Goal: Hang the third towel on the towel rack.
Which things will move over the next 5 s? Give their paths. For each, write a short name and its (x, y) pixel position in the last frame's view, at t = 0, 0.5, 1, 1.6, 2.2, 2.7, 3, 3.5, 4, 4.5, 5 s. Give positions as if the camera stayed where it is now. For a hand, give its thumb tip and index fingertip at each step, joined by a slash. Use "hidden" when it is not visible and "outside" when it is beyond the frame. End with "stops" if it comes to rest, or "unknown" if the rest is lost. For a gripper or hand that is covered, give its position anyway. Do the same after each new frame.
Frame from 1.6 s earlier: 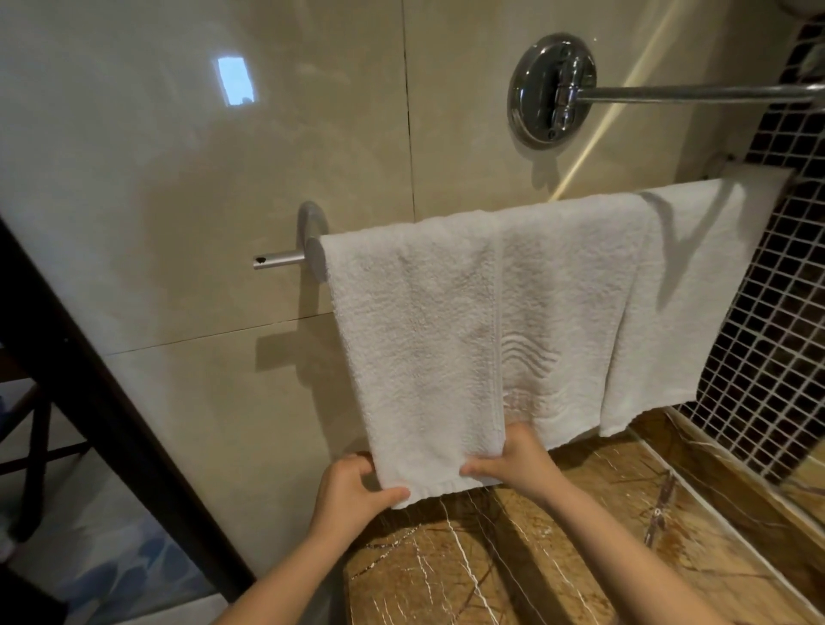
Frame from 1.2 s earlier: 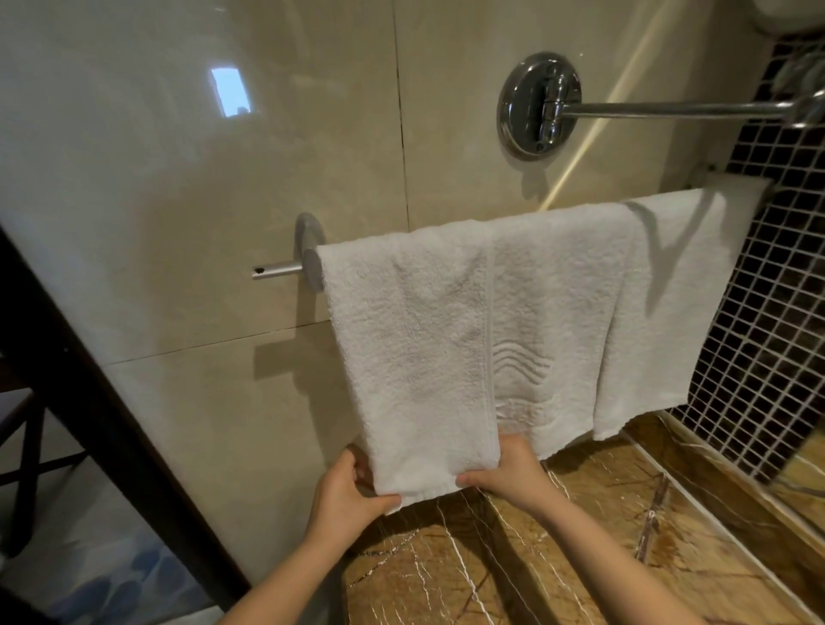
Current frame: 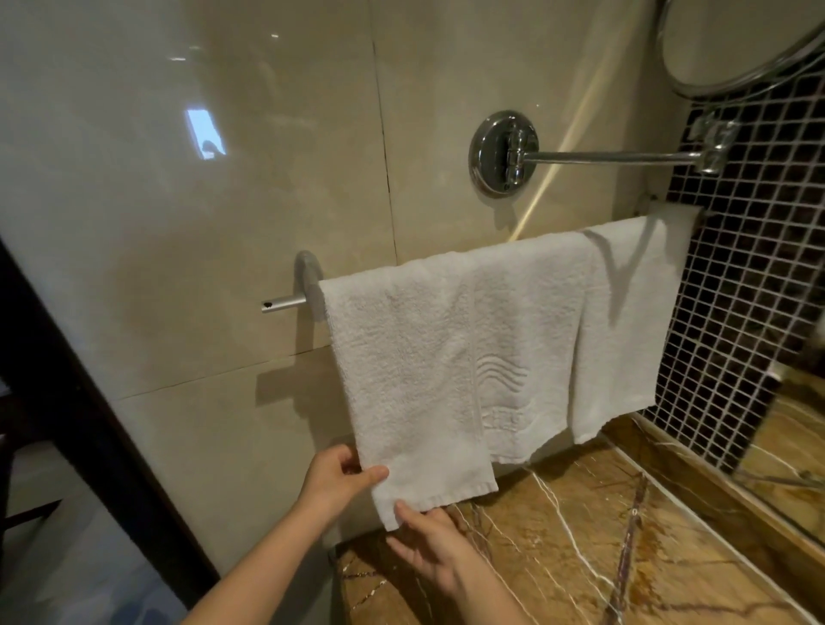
white folded towel: (407, 387) (406, 378) (403, 382) (406, 371) (406, 367) (411, 385) stops
left hand: (384, 472)/(373, 462) (339, 371)/(333, 354) (346, 302)/(365, 275) (429, 277)/(429, 255) (492, 272)/(482, 255) (525, 266)/(505, 249) (585, 251)/(583, 232) (596, 239)/(600, 229) (574, 241)/(571, 213) (528, 262)/(524, 248) (483, 265)/(482, 261)
right hand: (388, 511)/(396, 498) (391, 511)/(397, 500) (382, 512)/(380, 517) (454, 475)/(452, 479) (472, 436)/(468, 433) (469, 454)/(476, 443) (569, 422)/(560, 425) (559, 408)/(545, 406) (606, 413)/(630, 408) (607, 251)/(596, 230) (548, 273)/(529, 239)

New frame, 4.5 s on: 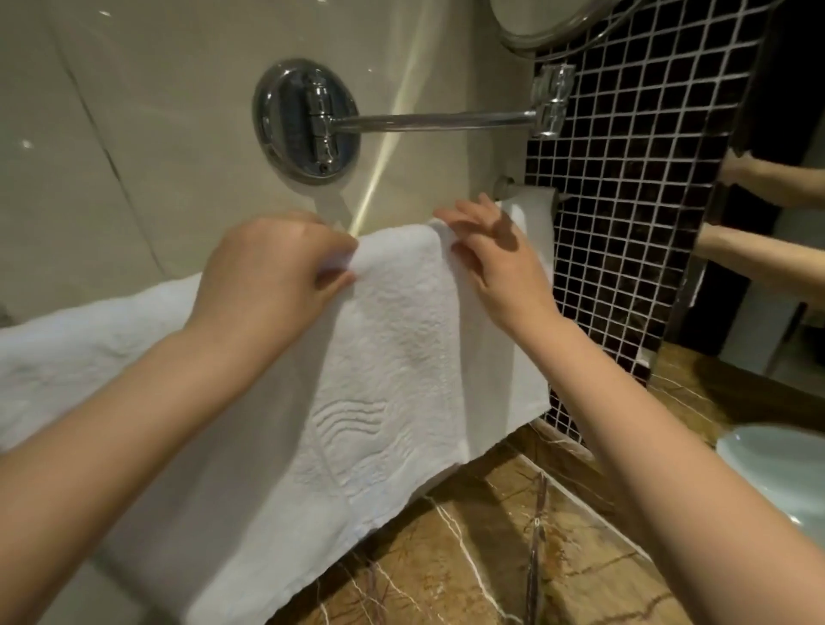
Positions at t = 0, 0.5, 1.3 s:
left hand: (352, 269)/(345, 251) (281, 280)/(283, 274) (28, 366)/(66, 345)
right hand: (460, 245)/(446, 221) (384, 280)/(356, 238) (220, 333)/(176, 272)

